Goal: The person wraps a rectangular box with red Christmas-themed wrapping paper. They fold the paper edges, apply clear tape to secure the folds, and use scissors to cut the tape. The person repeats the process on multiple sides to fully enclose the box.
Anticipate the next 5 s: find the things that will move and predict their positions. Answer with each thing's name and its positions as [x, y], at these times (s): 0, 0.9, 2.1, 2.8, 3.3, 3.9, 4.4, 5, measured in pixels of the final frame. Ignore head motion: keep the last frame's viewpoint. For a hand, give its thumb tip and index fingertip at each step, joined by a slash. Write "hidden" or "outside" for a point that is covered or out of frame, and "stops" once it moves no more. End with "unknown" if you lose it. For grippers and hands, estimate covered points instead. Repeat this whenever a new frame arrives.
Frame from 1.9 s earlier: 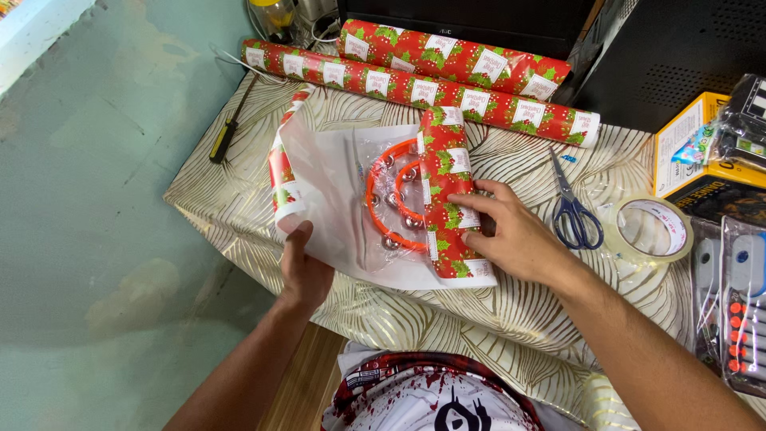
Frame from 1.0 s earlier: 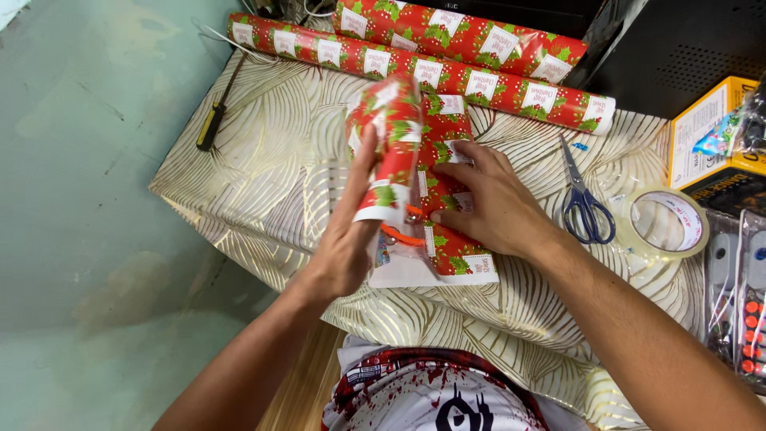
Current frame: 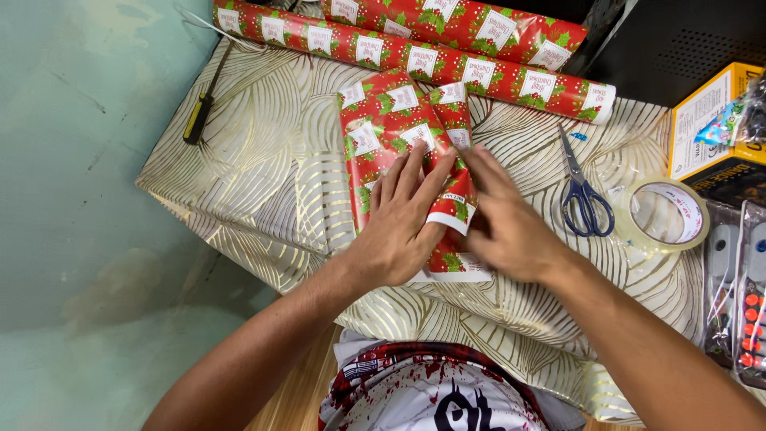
red Christmas wrapping paper sheet (parcel): [409, 177] [430, 184] [429, 182] [431, 189] [432, 184] [429, 180] [420, 181] [411, 195]
left hand: [443, 217]/[448, 151] [414, 202]/[417, 154] [436, 214]/[431, 156] [416, 203]/[421, 156] [428, 209]/[426, 149] [434, 212]/[435, 153] [463, 297]/[486, 232] [426, 302]/[454, 274]
right hand: [465, 233]/[448, 168] [483, 164]/[486, 156] [469, 141]/[485, 119] [388, 130]/[391, 87] [481, 155]/[494, 131] [474, 139]/[486, 142] [478, 149]/[489, 148] [476, 129]/[474, 93]

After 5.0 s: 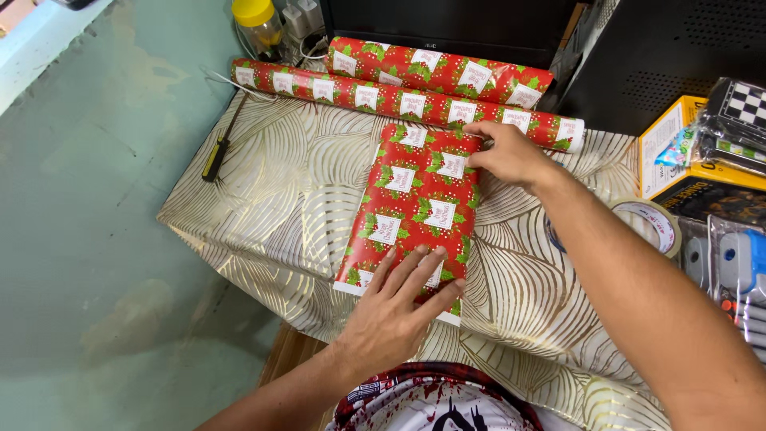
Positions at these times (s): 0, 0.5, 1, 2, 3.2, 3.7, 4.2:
red Christmas wrapping paper sheet (parcel): [412, 218] [416, 218] [441, 212] [436, 165] [436, 208] [425, 220] [464, 151]
left hand: [428, 312]/[452, 284] [404, 323]/[391, 309] [323, 242]/[304, 227] [334, 164]/[322, 137] [353, 265]/[335, 229] [315, 201]/[296, 155] [526, 61]/outside
right hand: [467, 162]/[464, 132] [509, 169]/[501, 148] [556, 161]/[554, 146] [568, 105]/[557, 94] [537, 244]/[545, 213] [550, 239]/[551, 220] [441, 279]/[434, 269]

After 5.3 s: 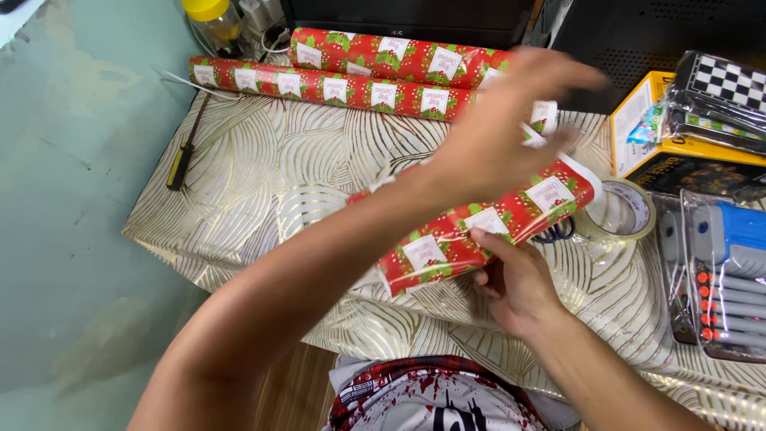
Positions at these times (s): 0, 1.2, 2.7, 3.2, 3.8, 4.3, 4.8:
red Christmas wrapping paper sheet (parcel): [479, 225] [434, 168] [410, 183] stops
left hand: [565, 139]/[588, 87] [337, 196]/[331, 165] [333, 246]/[311, 206] [325, 240]/[317, 212] [323, 232]/[313, 205] [327, 235]/[313, 206] [332, 232]/[318, 212]
right hand: [479, 235]/[479, 237] [452, 202]/[446, 200] [502, 234]/[501, 175] [509, 239]/[512, 174] [515, 197]/[526, 157] [506, 212]/[516, 165] [510, 214]/[517, 173]

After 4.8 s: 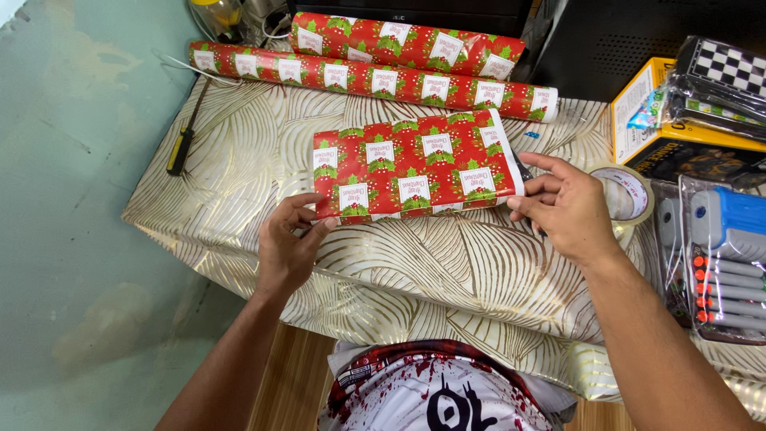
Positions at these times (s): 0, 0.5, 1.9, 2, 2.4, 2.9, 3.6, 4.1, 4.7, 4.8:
left hand: [333, 220]/[320, 200] [331, 222]/[318, 201] [454, 223]/[455, 205] [462, 220]/[470, 203] [462, 215]/[480, 204] [460, 214]/[486, 206] [468, 217]/[488, 207] stops
right hand: [513, 202]/[520, 160] [509, 206]/[515, 168] [521, 214]/[527, 168] [521, 214]/[527, 168] [520, 215]/[522, 166] [519, 217]/[511, 200] [532, 212]/[526, 183] [627, 241]/[626, 229] [589, 272]/[587, 258] [627, 262]/[626, 244]

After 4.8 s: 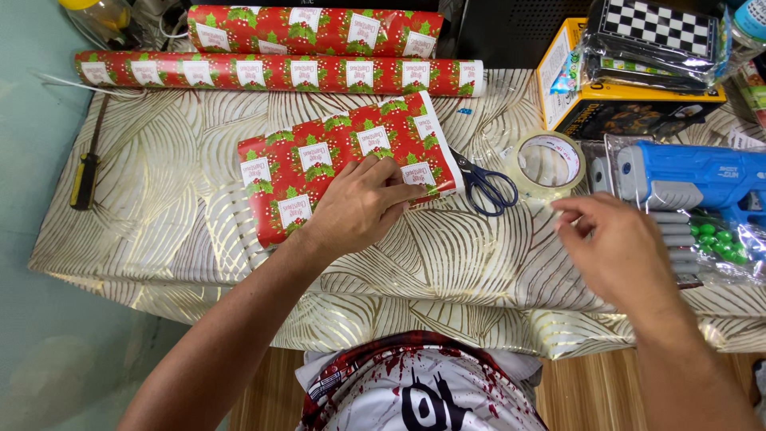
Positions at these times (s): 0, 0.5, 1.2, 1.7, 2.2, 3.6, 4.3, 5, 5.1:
strip of clear tape: hidden hidden [514, 157] [489, 235] [494, 237] [485, 234] [464, 209] [450, 199] [449, 199]
right hand: [558, 225]/[556, 207] [545, 178]/[543, 162] [527, 168]/[531, 150] [490, 256]/[486, 219] [497, 257]/[494, 223] [485, 244]/[490, 224] [469, 222]/[468, 209] [461, 206]/[458, 195] [460, 203]/[458, 193]

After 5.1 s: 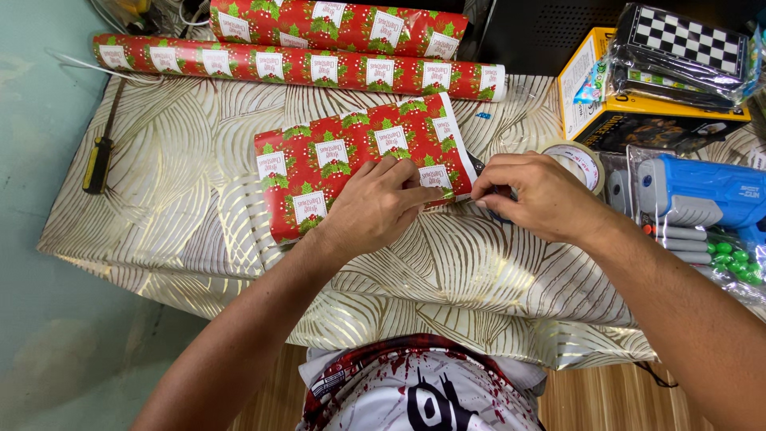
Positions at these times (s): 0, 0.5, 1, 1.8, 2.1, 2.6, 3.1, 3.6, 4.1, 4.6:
strip of clear tape: [469, 202] [460, 200] [458, 198] [458, 195] [462, 198] [459, 195] [458, 190] [460, 188] hidden hidden
left hand: [418, 207]/[440, 196] [418, 206]/[438, 196] [418, 206]/[436, 196] [416, 207]/[437, 196] [417, 208]/[435, 196] [419, 208]/[437, 195] [419, 209]/[437, 196] [418, 209]/[436, 196] [417, 210]/[437, 194] [498, 178]/[503, 153]
right hand: [480, 207]/[479, 197] [475, 202]/[471, 194] [468, 201]/[466, 194] [484, 207]/[472, 160] [469, 207]/[459, 154] [466, 197]/[464, 151] [460, 185]/[466, 148] [466, 175]/[465, 147] [506, 164]/[501, 138] [551, 221]/[553, 207]

